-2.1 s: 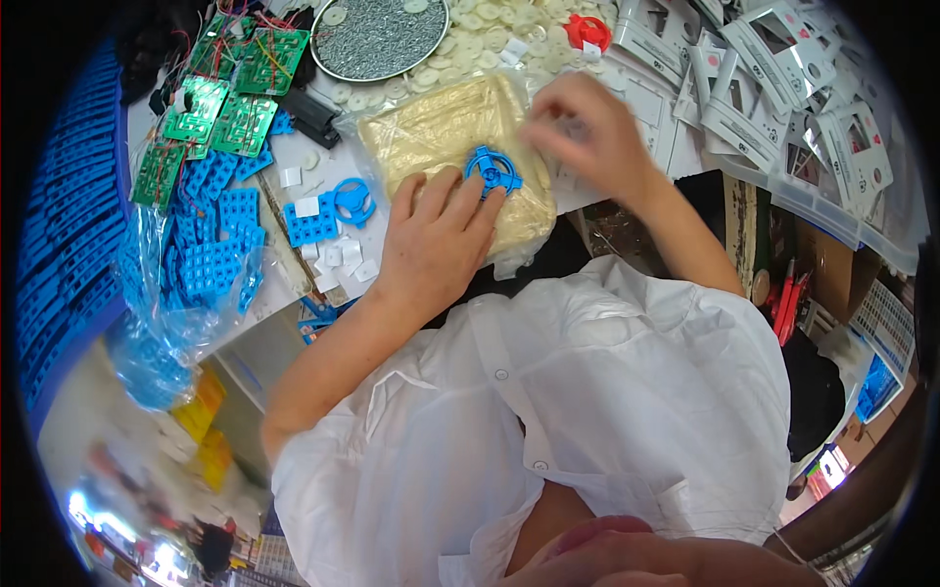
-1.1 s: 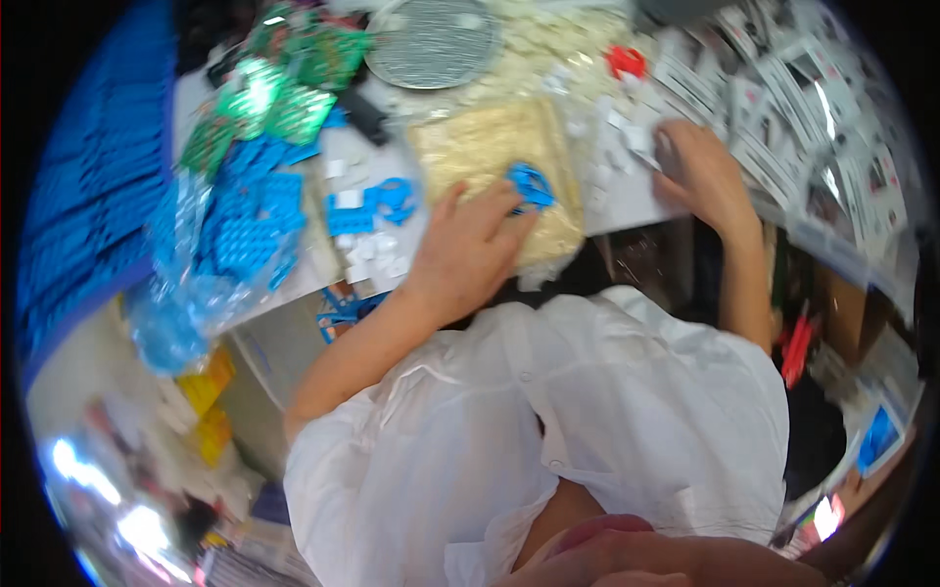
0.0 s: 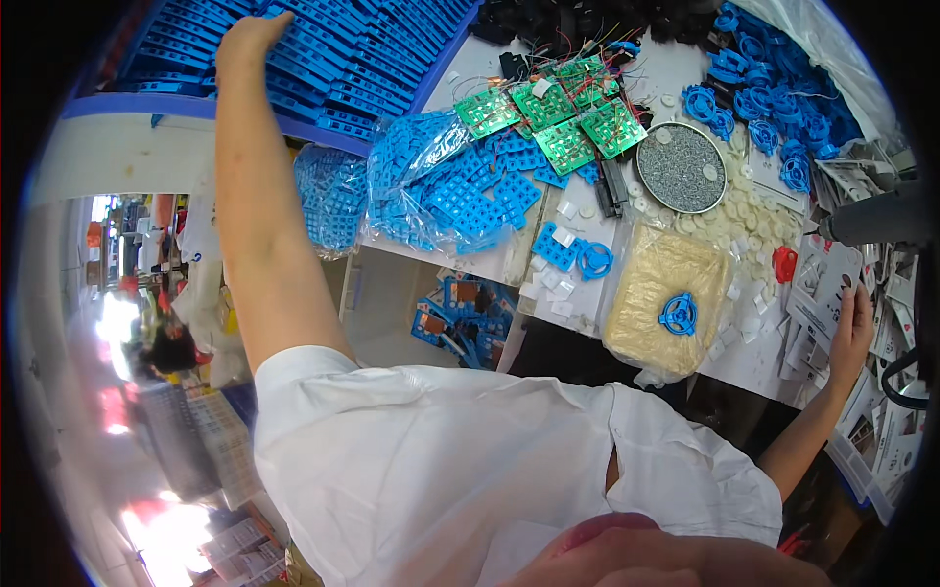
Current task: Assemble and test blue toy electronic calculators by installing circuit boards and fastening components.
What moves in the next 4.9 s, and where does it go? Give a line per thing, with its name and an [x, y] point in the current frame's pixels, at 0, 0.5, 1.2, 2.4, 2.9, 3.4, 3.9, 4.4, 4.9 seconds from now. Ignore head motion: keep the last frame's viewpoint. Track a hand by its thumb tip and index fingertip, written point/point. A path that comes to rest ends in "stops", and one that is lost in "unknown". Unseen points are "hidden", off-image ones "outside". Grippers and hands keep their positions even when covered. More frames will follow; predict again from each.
blue plastic toy housing: hidden [328, 10] [480, 21] [624, 217] [662, 280] [656, 271] [654, 261] [657, 283] [655, 275]
white printed faceplate: [822, 286] [822, 291] [813, 312] [682, 277] [683, 282] [664, 284] [657, 283] [648, 294] [648, 293]
left hand: [293, 14]/[270, 25] [411, 21]/[394, 6] [542, 51]/[513, 23] [540, 202]/[575, 195] [571, 188]/[631, 203] [617, 266]/[638, 240] [615, 282]/[620, 242] [613, 294]/[619, 251] [613, 291]/[614, 250]
right hand: [849, 298]/[851, 282] [847, 296]/[849, 279] [835, 320]/[835, 305] [742, 284]/[725, 264] [738, 266]/[718, 265] [715, 266]/[699, 269] [697, 282]/[710, 265] [692, 286]/[702, 269] [701, 314]/[715, 270]

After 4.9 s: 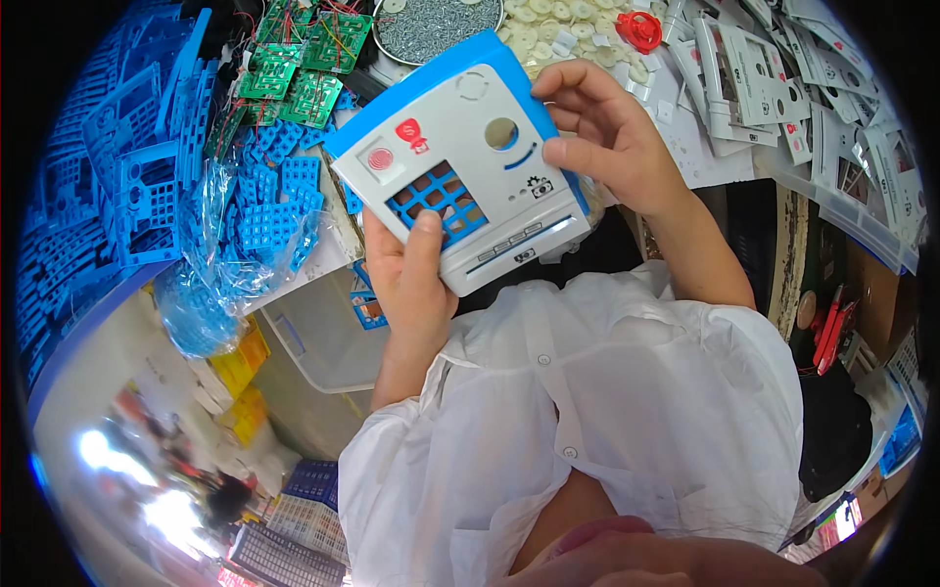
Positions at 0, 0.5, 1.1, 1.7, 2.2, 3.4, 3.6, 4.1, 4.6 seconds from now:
blue plastic toy housing: [455, 154] [461, 148] [425, 154] [427, 164] [431, 164] [457, 177] [457, 167] [439, 136] [446, 134]
white printed faceplate: [463, 179] [432, 176] [430, 183] [431, 193] [443, 193] [459, 198] [458, 189] [440, 152] [432, 154]
left hand: [420, 210]/[400, 162] [385, 189]/[391, 154] [394, 210]/[368, 170] [395, 221]/[368, 180] [385, 220]/[385, 176] [422, 221]/[406, 177] [411, 207]/[399, 170] [389, 180]/[385, 149] [385, 179]/[395, 151]
right hand: [544, 154]/[528, 92] [524, 236]/[499, 135] [508, 194]/[503, 123] [515, 197]/[491, 113] [509, 170]/[490, 128] [509, 166]/[492, 124] [507, 174]/[492, 116] [531, 206]/[503, 130] [532, 195]/[491, 125]

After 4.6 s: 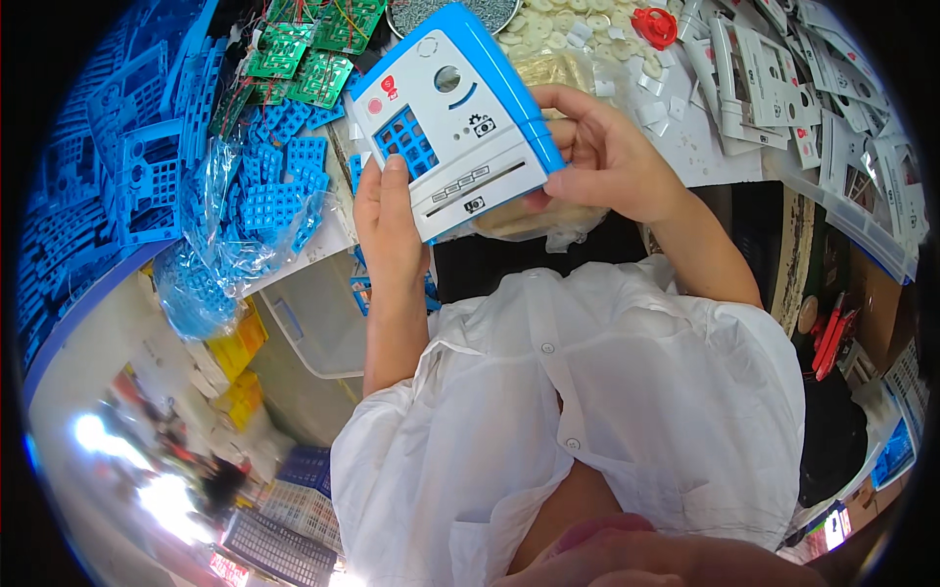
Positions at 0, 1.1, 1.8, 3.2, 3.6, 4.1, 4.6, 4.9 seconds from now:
blue plastic toy housing: [458, 117] [441, 124] [430, 127] [401, 113] [404, 113] [389, 128] [380, 148] [396, 227]
white printed faceplate: [444, 136] [422, 162] [409, 169] [388, 153] [390, 152] [380, 163] [370, 180] [381, 228]
left hand: [393, 160]/[405, 133] [506, 230]/[361, 160] [498, 227]/[333, 170] [500, 183]/[319, 148] [496, 187]/[323, 151] [508, 222]/[312, 168] [508, 226]/[303, 177] [370, 186]/[308, 146]
right hand: [544, 182]/[505, 110] [506, 216]/[496, 126] [518, 229]/[487, 136] [508, 210]/[482, 149] [501, 211]/[476, 156] [495, 221]/[470, 168] [497, 233]/[465, 177] [552, 168]/[516, 134]

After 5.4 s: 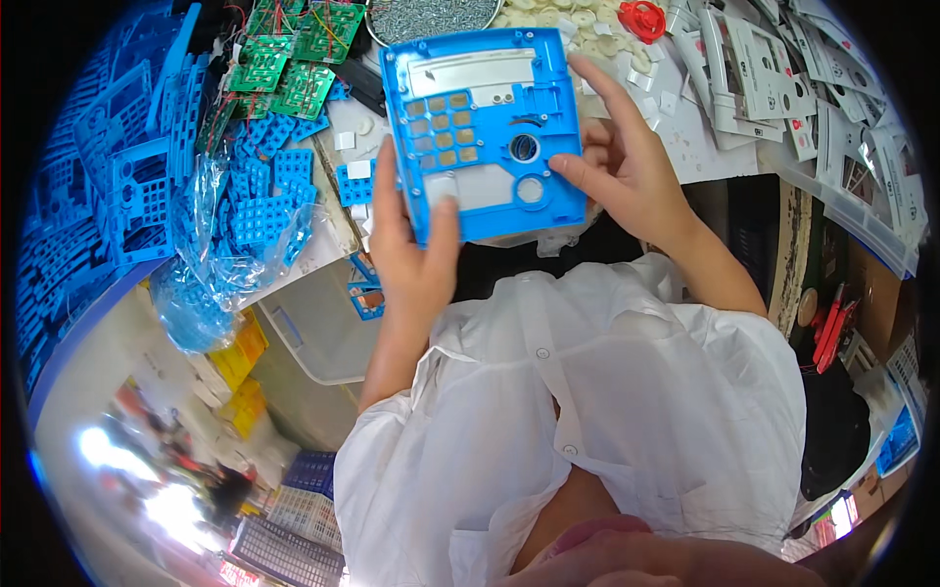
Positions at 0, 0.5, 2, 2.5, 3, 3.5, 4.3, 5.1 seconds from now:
blue plastic toy housing: [483, 135] [502, 147] [497, 127] [495, 138] stops
white printed faceplate: [477, 132] [498, 143] [490, 120] stops
small white plastic gear: hidden hidden [528, 198] [537, 154] stops
left hand: [442, 194]/[384, 140] [473, 218]/[427, 167] [532, 215]/[524, 206] [522, 201]/[518, 163] [523, 200]/[522, 168] [520, 200]/[523, 167] [518, 197]/[522, 170] [516, 201]/[520, 177]
right hand: [561, 160]/[559, 77] [571, 163]/[552, 114] [549, 197]/[546, 190] [549, 148]/[563, 147] [556, 156]/[554, 144] [554, 152]/[555, 143] [567, 180]/[545, 156] [571, 183]/[549, 158]

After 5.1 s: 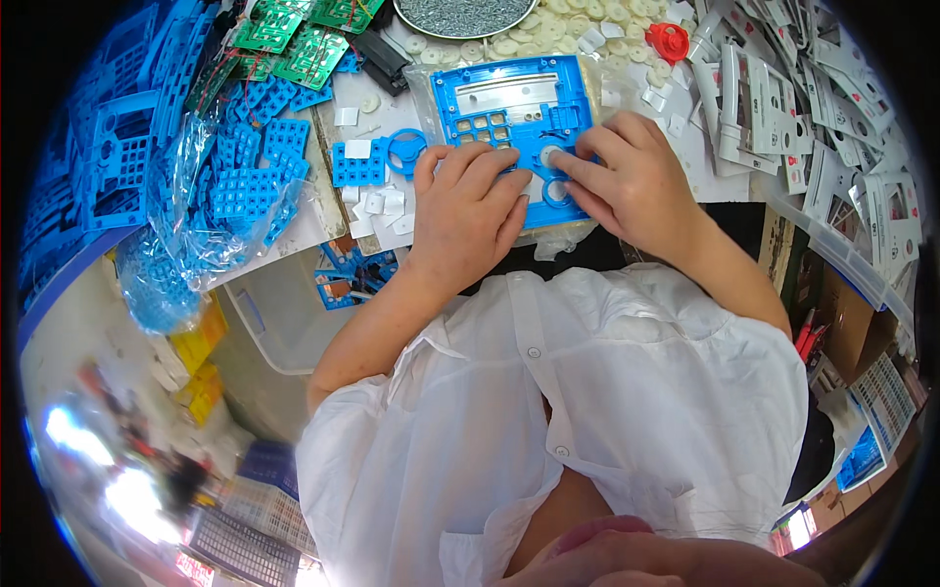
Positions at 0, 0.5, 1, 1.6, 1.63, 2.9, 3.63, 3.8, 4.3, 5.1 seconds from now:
white printed faceplate: [508, 114] [511, 143] [511, 143] [511, 143] [511, 143] [511, 143] [504, 147] [506, 140] stops
blue keypad button sheet: hidden hidden [282, 166] [285, 114] [305, 112] [484, 150] stops
left hand: [520, 201]/[528, 178] [402, 138]/[395, 109] [286, 144]/[268, 148] [245, 127]/[268, 110] [257, 128]/[282, 109] [440, 189]/[445, 174] [461, 212]/[473, 190] [459, 212]/[470, 190] [452, 212]/[470, 197] [455, 177]/[472, 130]
right hand: [578, 190]/[561, 163] [580, 184]/[558, 153] [619, 185]/[609, 159] [584, 179]/[568, 151] [573, 174]/[554, 146] [491, 152]/[483, 119] [503, 164]/[477, 118] [506, 221]/[469, 154] [512, 251]/[472, 168] [517, 247]/[470, 174]

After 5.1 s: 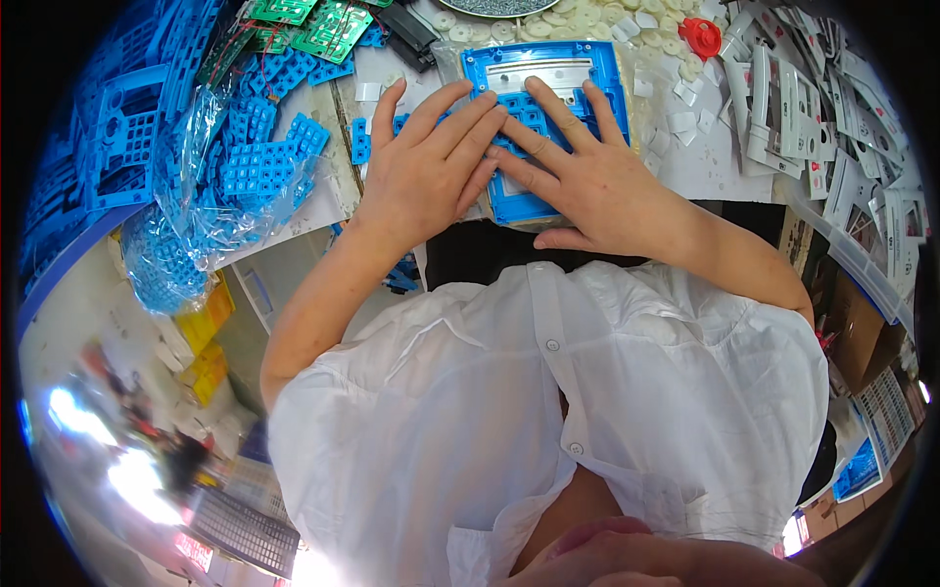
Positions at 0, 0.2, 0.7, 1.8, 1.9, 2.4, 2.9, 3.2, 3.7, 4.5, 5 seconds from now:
left hand: [481, 159]/[501, 111] [483, 158]/[502, 114] [480, 169]/[500, 128] [472, 162]/[510, 120] [470, 161]/[508, 120] [470, 143]/[485, 110] [480, 161]/[487, 139] [478, 165]/[494, 140] [484, 176]/[494, 152] [494, 143]/[505, 107] [492, 145]/[505, 107]
right hand: [541, 234]/[498, 156] [544, 232]/[500, 157] [563, 207]/[551, 133] [549, 188]/[535, 122] [555, 185]/[542, 120] [539, 173]/[520, 108] [516, 171]/[493, 104] [512, 164]/[491, 99] [520, 142]/[491, 93] [561, 158]/[548, 113] [551, 167]/[528, 112]

